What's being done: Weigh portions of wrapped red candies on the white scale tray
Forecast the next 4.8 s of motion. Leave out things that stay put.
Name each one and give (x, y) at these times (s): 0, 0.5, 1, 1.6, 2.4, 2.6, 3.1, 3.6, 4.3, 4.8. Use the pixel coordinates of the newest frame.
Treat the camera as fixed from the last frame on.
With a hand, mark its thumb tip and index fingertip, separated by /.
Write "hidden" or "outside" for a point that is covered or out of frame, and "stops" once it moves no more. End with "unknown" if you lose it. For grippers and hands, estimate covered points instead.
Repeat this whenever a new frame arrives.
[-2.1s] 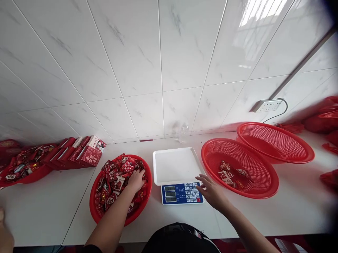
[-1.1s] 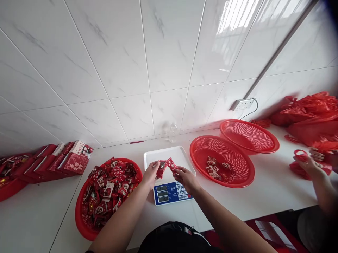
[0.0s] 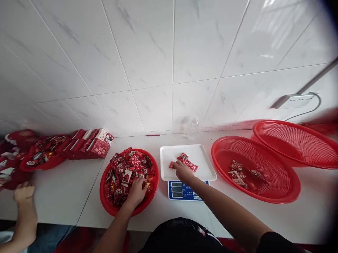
red candy with gold print: (173, 165) (188, 185) (193, 192) (191, 192) (190, 195) (188, 195) (191, 196) (193, 195) (192, 195) (193, 197)
red candy with white emblem: hidden hidden (145, 168) (181, 170) stops
large red candy packet: hidden hidden hidden hidden hidden hidden hidden hidden (153, 171) (175, 158)
left hand: (146, 184)/(147, 180) (150, 176)/(150, 168) (147, 168)/(149, 168) (160, 167)/(159, 161) (129, 173)/(124, 165) (126, 173)/(124, 167) (143, 176)/(145, 168) (146, 190)/(151, 180) (154, 167)/(156, 166) (147, 173)/(150, 172)
right hand: (177, 170)/(171, 165) (194, 188)/(188, 181) (198, 195)/(191, 187) (196, 196)/(190, 188) (194, 198)/(188, 190) (193, 199)/(187, 190) (194, 200)/(188, 192) (196, 199)/(190, 191) (195, 200)/(189, 192) (198, 202)/(191, 193)

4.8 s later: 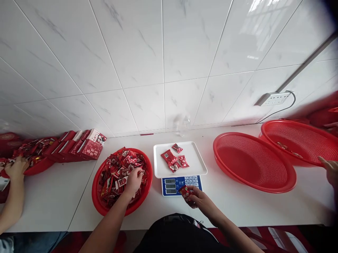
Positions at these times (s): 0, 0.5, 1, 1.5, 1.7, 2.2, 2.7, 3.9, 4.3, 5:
red candy with gold print: (185, 192) (186, 192) (185, 194) (186, 192) (187, 192) (180, 180) (153, 190) (162, 195) (163, 199) (164, 202)
large red candy packet: (168, 157) (168, 157) (168, 157) (168, 157) (168, 157) (168, 157) (168, 157) (177, 157) (203, 145) (251, 173)
small orange-red candy: hidden hidden hidden hidden (124, 158) (145, 158) (180, 158) (180, 158) (180, 158) (183, 162)
left hand: (141, 172)/(144, 170) (142, 170)/(141, 163) (139, 176)/(142, 169) (126, 164)/(125, 155) (127, 160)/(124, 155) (175, 169)/(173, 162) (156, 179)/(154, 178) (164, 186)/(163, 185) (166, 189)/(164, 188) (167, 191)/(165, 190)
right hand: (190, 196)/(184, 188) (189, 195)/(184, 189) (189, 197)/(183, 190) (191, 196)/(185, 188) (191, 196)/(185, 188) (181, 182)/(178, 176) (162, 170)/(161, 159) (175, 164)/(175, 157) (201, 144)/(200, 144) (172, 168)/(175, 160)

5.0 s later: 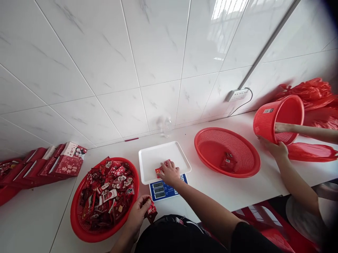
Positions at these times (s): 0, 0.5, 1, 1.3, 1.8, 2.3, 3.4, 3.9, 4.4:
red candy with gold print: (151, 211) (152, 211) (160, 179) (166, 160) stops
left hand: (152, 199)/(151, 198) (152, 199)/(152, 198) (158, 174)/(157, 172) (150, 176)/(148, 167) (128, 187)/(127, 180) (132, 190)/(133, 180) (155, 165)/(154, 158) (122, 173)/(121, 165) (108, 189)/(109, 185)
right hand: (158, 173)/(161, 164) (161, 165)/(159, 164) (212, 153)/(219, 148) (193, 170)/(193, 163) (172, 185)/(168, 179) (177, 188)/(173, 184) (179, 189)/(174, 184) (178, 190)/(174, 185) (174, 191)/(170, 186)

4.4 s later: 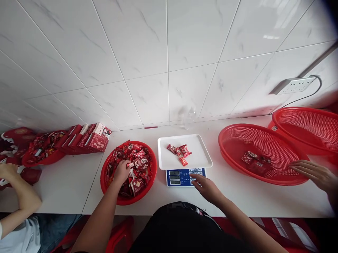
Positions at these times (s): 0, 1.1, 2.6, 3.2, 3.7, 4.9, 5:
narrow red and white candy: hidden hidden (176, 158) (231, 166) stops
left hand: (130, 166)/(131, 163) (132, 170)/(133, 169) (177, 163)/(178, 154) (174, 162)/(171, 153) (153, 180)/(152, 168) (150, 184)/(151, 173) (150, 184)/(151, 173)
right hand: (193, 181)/(188, 175) (194, 183)/(190, 177) (199, 182)/(194, 176) (193, 160)/(191, 151) (230, 173)/(232, 166) (181, 145)/(179, 141) (188, 140)/(188, 137)

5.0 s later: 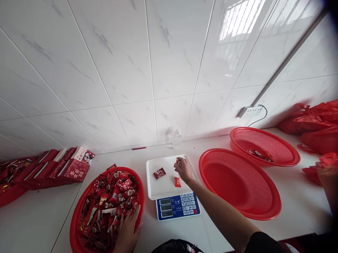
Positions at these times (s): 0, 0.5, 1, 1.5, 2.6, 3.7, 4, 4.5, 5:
red candy with white dots: hidden hidden hidden hidden hidden hidden hidden (169, 193) (178, 171)
dark red candy with white emblem: hidden hidden hidden hidden hidden hidden hidden (161, 193) (171, 204)
long dark red candy with white emblem: hidden hidden hidden hidden hidden hidden hidden (154, 195) (163, 204)
dark red patterned candy: hidden hidden hidden hidden hidden hidden hidden (156, 209) (163, 223)
left hand: (138, 223)/(139, 206) (138, 222)/(140, 206) (138, 223)/(140, 207) (141, 222)/(140, 207) (115, 195)/(113, 192) (133, 195)/(131, 189) (127, 187)/(127, 193) (161, 191)/(161, 197) (170, 204)/(171, 207)
right hand: (177, 163)/(176, 159) (200, 173)/(199, 166) (164, 180)/(158, 171) (168, 177)/(164, 177) (192, 182)/(191, 172) (193, 200)/(189, 192) (192, 201)/(189, 194) (171, 193)/(171, 195) (168, 203)/(171, 204)

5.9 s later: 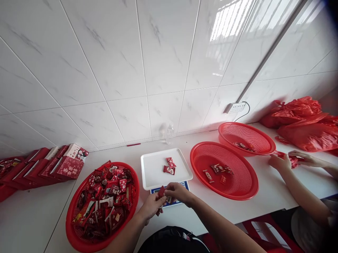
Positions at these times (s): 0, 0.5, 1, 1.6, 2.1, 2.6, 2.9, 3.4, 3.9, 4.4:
long dark red candy with white emblem: (162, 193) (166, 173) (167, 170) (169, 175) stops
dark red patterned candy: (160, 209) (156, 209) (154, 213) (163, 210) (156, 199) hidden hidden hidden hidden hidden
left hand: (167, 195)/(166, 200) (162, 199)/(161, 196) (160, 203)/(159, 200) (164, 210)/(163, 202) (119, 189)/(120, 186) (129, 187)/(129, 183) (126, 177)/(124, 176) (129, 194)/(129, 192) (120, 184)/(114, 177) (118, 187)/(117, 186)
right hand: (163, 191)/(165, 192) (167, 170)/(166, 170) (170, 182)/(166, 172) (159, 202)/(155, 201) (155, 195)/(153, 192) (160, 204)/(156, 201) (171, 199)/(167, 199) (166, 200)/(164, 199) stops

